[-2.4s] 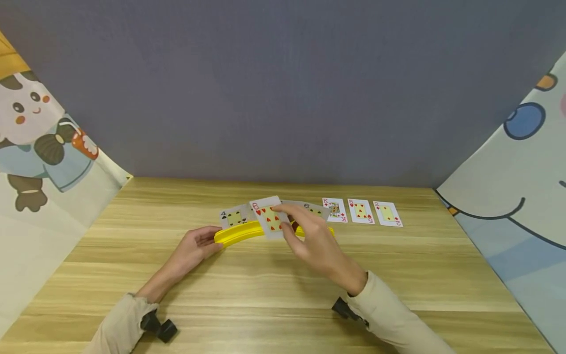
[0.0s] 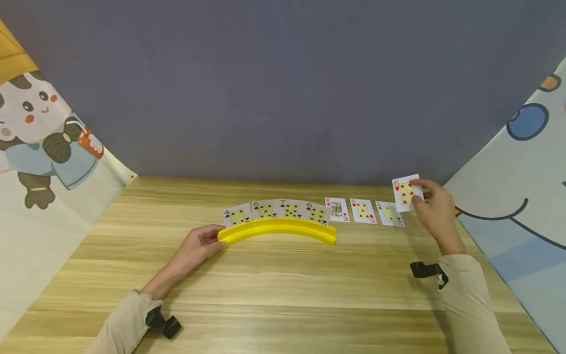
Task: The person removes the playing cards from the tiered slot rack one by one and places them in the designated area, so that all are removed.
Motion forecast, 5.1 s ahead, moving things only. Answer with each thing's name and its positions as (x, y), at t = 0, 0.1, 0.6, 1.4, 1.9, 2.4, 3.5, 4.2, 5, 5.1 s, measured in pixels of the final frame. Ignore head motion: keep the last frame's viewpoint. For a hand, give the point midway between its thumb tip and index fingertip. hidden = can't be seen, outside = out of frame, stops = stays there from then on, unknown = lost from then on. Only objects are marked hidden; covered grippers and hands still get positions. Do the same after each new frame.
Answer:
six of hearts playing card: (408, 193) (410, 195) (417, 203) (417, 214) stops
right hand: (421, 189) (423, 191) (429, 200) (429, 215) (426, 216) (430, 214) (409, 191) (385, 186) (341, 202) (336, 205)

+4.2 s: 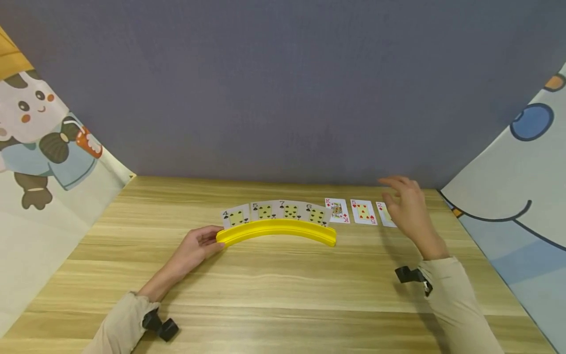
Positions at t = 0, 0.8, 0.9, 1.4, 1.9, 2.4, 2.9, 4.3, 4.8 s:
six of spades playing card: (317, 216) (317, 216) (317, 216) (316, 216) (321, 209) (337, 204) (356, 216) (347, 243) (348, 245)
right hand: (386, 187) (341, 204) (336, 206) (332, 218) (334, 209) (346, 203) (367, 213) (352, 241) (349, 244)

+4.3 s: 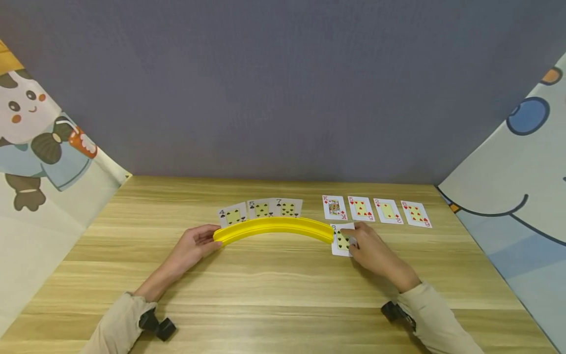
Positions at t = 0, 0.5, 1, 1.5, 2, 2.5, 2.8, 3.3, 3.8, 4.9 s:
seven of spades playing card: (288, 207) (288, 207) (288, 207) (288, 207) (288, 207) (288, 207) (288, 207) (288, 210) (289, 211) (301, 212)
right hand: (350, 239) (347, 241) (346, 242) (343, 233) (328, 216) (309, 200) (297, 204) (296, 208) (298, 212) (307, 207)

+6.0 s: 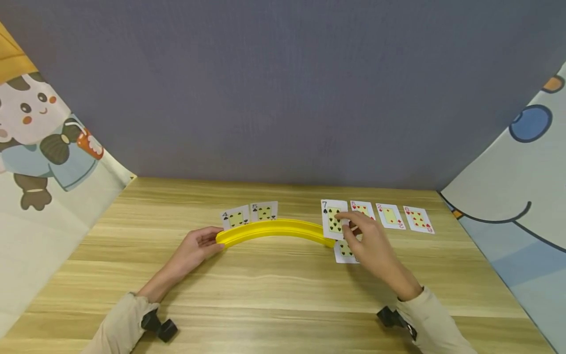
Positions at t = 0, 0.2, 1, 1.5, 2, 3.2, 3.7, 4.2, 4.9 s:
seven of spades playing card: (335, 219) (340, 220) (362, 220) (369, 222) (377, 225) (371, 246) stops
right hand: (342, 223) (348, 224) (371, 223) (378, 224) (385, 227) (376, 250) (376, 252) (375, 251) (373, 239)

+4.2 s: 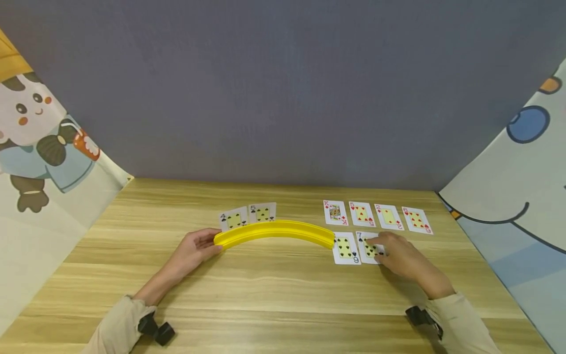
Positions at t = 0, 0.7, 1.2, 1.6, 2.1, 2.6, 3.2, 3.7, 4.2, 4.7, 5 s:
five of spades playing card: (263, 212) (263, 212) (263, 212) (263, 212) (263, 212) (263, 212) (267, 216) (268, 215) (273, 216) (276, 213) (276, 203)
right hand: (374, 251) (371, 239) (339, 233) (311, 220) (281, 203) (275, 206) (277, 213) (278, 212) (281, 203) stops

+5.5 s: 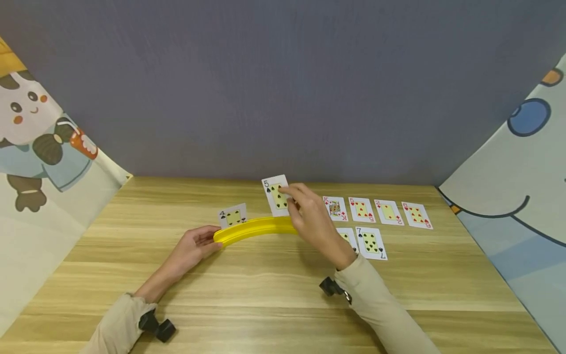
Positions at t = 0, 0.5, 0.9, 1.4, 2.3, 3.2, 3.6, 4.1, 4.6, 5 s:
five of spades playing card: (278, 196) (298, 205) (311, 213) (341, 214) (380, 222) (401, 234) (401, 244) stops
right hand: (285, 196) (303, 208) (319, 215) (350, 218) (389, 223) (409, 234) (407, 245) (408, 248) (410, 248) (409, 243)

